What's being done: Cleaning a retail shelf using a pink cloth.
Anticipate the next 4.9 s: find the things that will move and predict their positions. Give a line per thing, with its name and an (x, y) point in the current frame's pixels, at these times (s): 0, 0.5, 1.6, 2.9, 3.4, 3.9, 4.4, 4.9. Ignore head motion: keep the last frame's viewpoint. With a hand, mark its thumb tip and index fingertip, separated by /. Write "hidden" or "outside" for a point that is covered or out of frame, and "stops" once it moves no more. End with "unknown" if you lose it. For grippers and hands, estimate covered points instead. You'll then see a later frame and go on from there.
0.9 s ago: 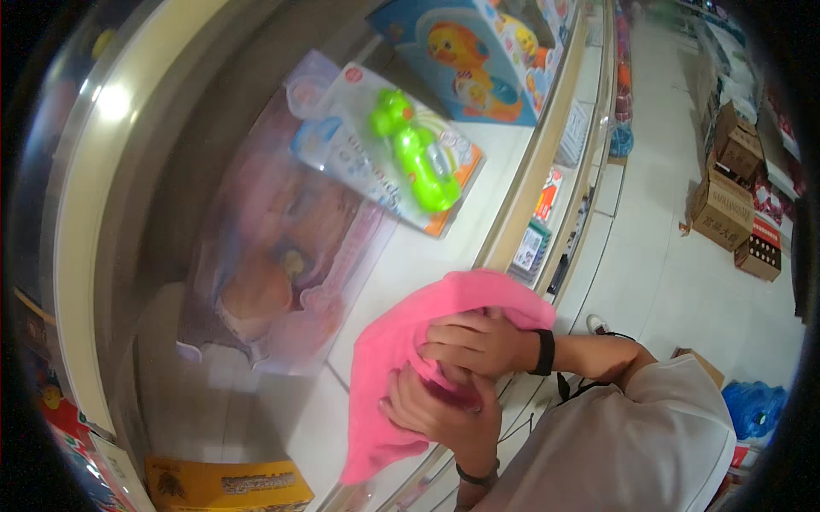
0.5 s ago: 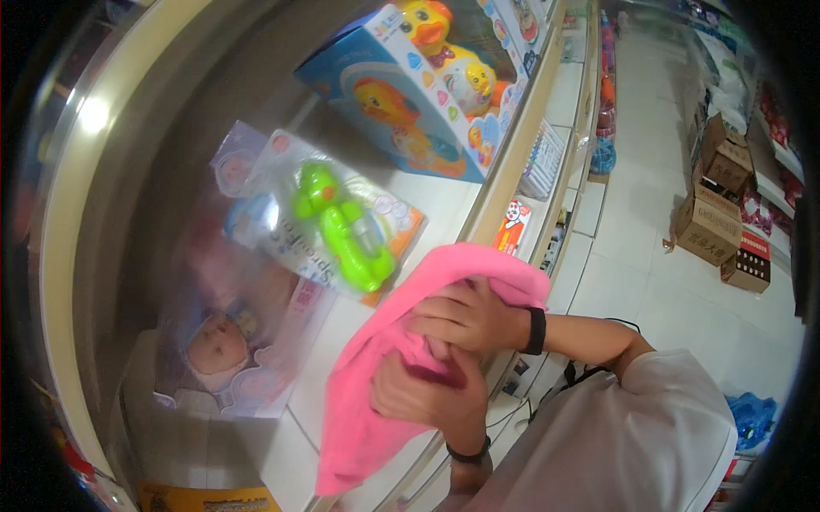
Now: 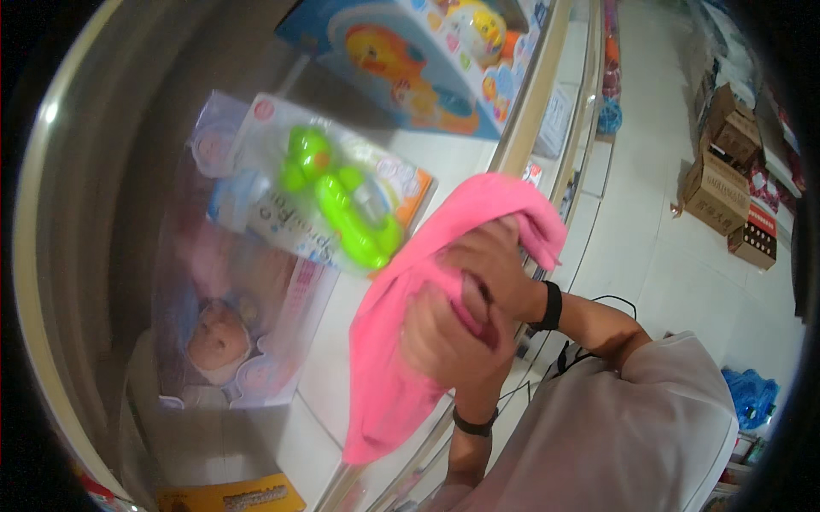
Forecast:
pink cloth: (429, 301) (404, 352) (462, 254) (423, 341) (389, 375) (365, 427) (363, 420) (400, 358)
left hand: (489, 301)/(428, 283) (463, 368)/(406, 350) (489, 265)/(427, 279) (463, 352)/(398, 347) (455, 385)/(395, 375) (412, 451)/(359, 442) (405, 446)/(365, 440) (439, 373)/(394, 370)
right hand: (456, 286)/(435, 262) (436, 331)/(417, 320) (479, 282)/(446, 256) (432, 332)/(412, 315) (411, 367)/(395, 360) (375, 432)/(362, 430) (384, 430)/(363, 426) (419, 371)/(398, 357)

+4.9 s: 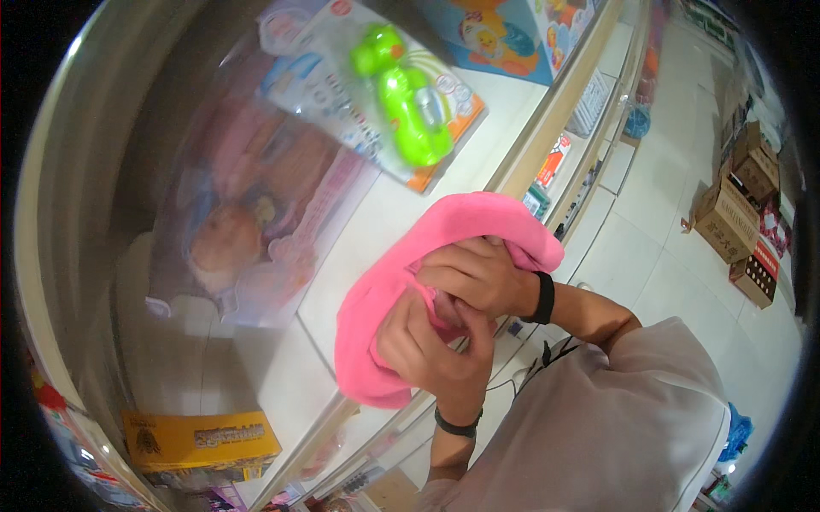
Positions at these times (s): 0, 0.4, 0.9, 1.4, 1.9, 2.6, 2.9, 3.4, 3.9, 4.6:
pink cloth: (423, 275) (469, 212) (478, 198) (422, 291) (393, 339) (395, 342) hidden hidden hidden (460, 294)
left hand: (460, 299)/(416, 285) (516, 226)/(476, 212) (550, 186)/(507, 147) (500, 281)/(448, 249) (444, 354)/(396, 324) (454, 384)/(414, 346) (415, 383)/(354, 320) (305, 232)/(283, 187) (317, 223)/(289, 203) (429, 331)/(401, 302)
right hand: (438, 295)/(422, 274) (492, 233)/(473, 205) unknown

